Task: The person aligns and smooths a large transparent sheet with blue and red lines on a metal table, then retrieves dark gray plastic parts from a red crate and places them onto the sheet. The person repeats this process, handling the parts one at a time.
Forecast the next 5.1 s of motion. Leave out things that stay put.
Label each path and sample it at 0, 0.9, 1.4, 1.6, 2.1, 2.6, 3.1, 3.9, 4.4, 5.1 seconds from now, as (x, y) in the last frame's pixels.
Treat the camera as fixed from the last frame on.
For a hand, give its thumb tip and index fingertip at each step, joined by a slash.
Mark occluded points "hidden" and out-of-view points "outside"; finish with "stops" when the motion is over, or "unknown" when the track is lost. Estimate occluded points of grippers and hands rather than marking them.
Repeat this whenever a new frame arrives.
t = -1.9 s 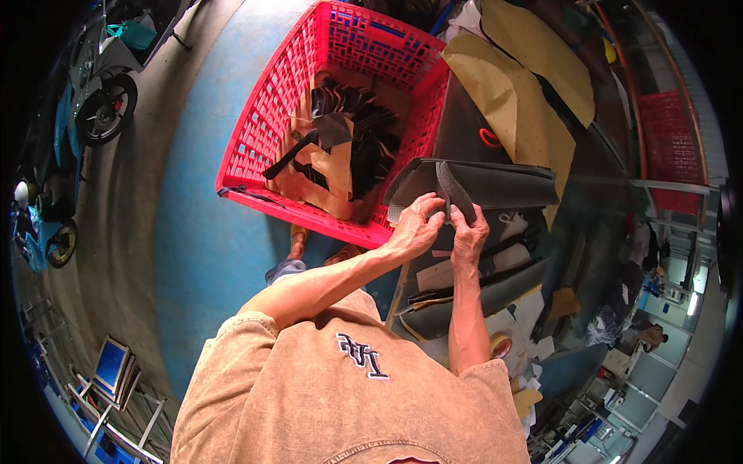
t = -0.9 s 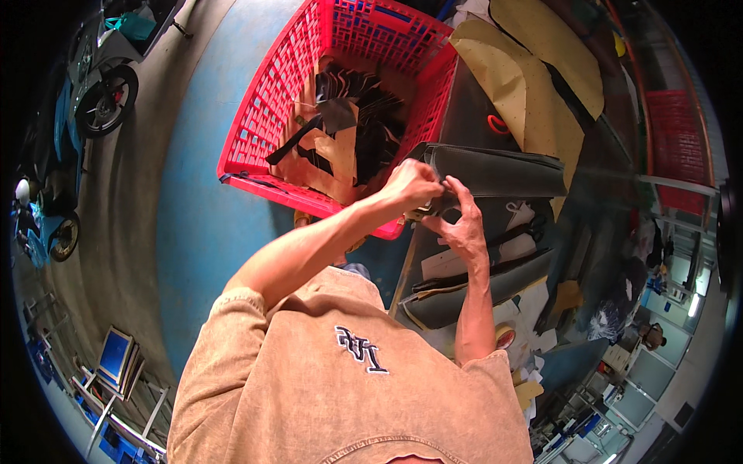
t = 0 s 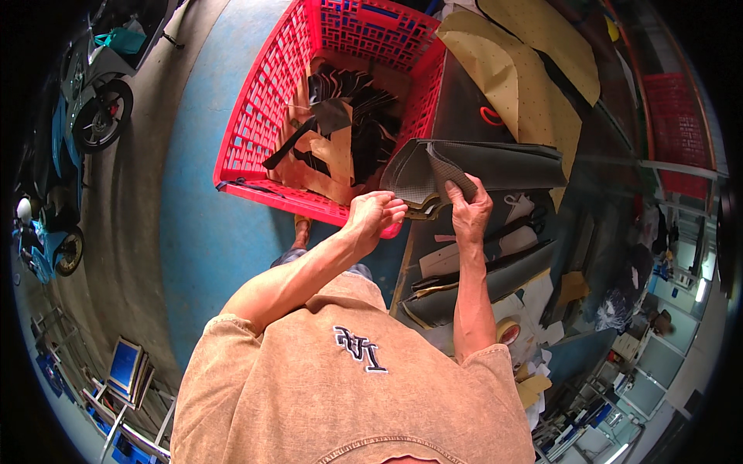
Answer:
bundle of dark gray strips: (488, 167) (486, 166) (485, 167) (489, 167) (523, 163) (605, 162) (618, 160) (623, 192) (626, 222) (521, 193)
yellow dotted paper strip: hidden hidden hidden (456, 172) (456, 172) (456, 172) (479, 170) (537, 272) (487, 338) (502, 343)
left hand: (388, 192)/(390, 192) (392, 185)/(394, 188) (411, 168)/(411, 183) (423, 161)/(419, 177) (404, 185)/(393, 171) (419, 193)/(422, 167) (420, 196)/(421, 193) (509, 338)/(527, 328) (436, 343)/(449, 338) (479, 161)/(470, 173)
right hand: (449, 182)/(455, 175) (434, 186)/(443, 175) (423, 194)/(437, 176) (424, 189)/(440, 173) (524, 175)/(531, 169) (641, 166)/(644, 159) (660, 166)/(658, 178) (678, 205)/(679, 212) (673, 225)/(668, 240) (455, 202)/(464, 189)

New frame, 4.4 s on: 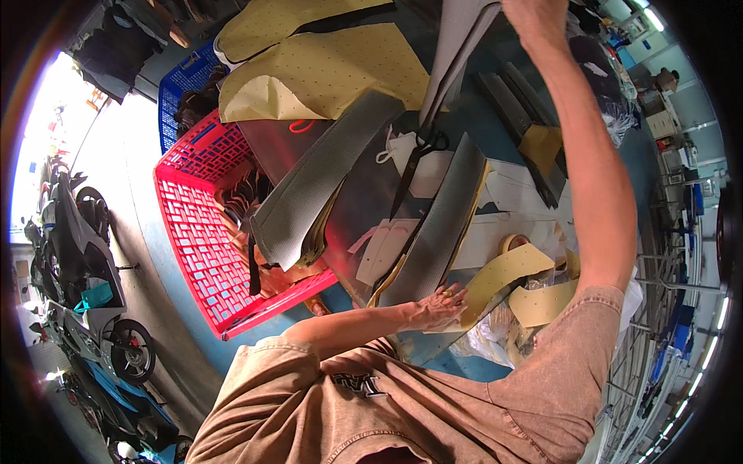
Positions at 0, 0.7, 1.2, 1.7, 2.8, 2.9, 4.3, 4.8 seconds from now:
bundle of dark gray strips: (456, 49) (337, 164) (350, 182) (355, 224) (326, 179) (329, 179) (363, 194) (363, 208)
yellow dotted paper strip: (499, 275) (479, 303) stops
left hand: (456, 319)/(466, 304) (279, 189)/(291, 199) (321, 236)/(321, 220) (309, 287)/(308, 269) (314, 185)/(305, 174) (315, 179)/(311, 172) (320, 246)/(316, 233) (319, 253)/(321, 252)
right hand: outside (297, 232)/(290, 219) (408, 171)/(394, 181) (403, 140)/(401, 140) (313, 200)/(329, 190) (315, 200)/(331, 191) (353, 314)/(385, 292) (329, 305)/(358, 293)

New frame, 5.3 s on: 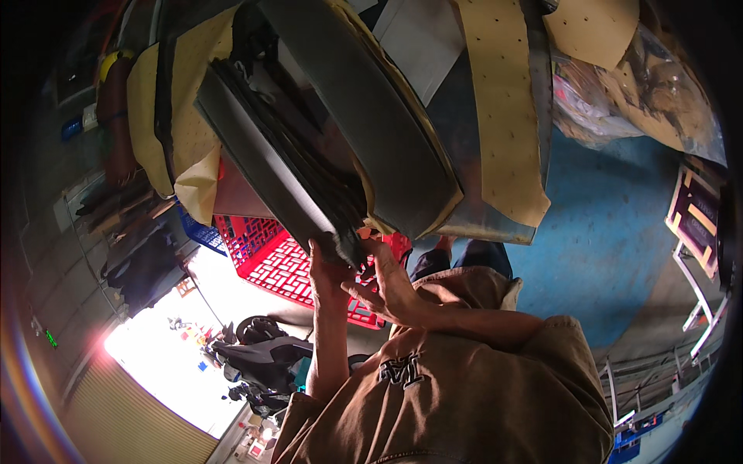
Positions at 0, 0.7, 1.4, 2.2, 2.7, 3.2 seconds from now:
bundle of dark gray strips: (279, 168) (270, 170) (280, 165) (266, 152) (193, 221) (277, 269)
left hand: (309, 243)/(336, 229) (318, 245)/(327, 226) (316, 247)/(337, 234) (313, 234)/(316, 226) (214, 302)/(214, 274) (295, 362)/(295, 340)
right hand: (350, 282)/(360, 240) (348, 293)/(343, 254) (337, 272)/(356, 221) (330, 246)/(330, 229) (354, 223)/(360, 234) (281, 129)/(251, 151)

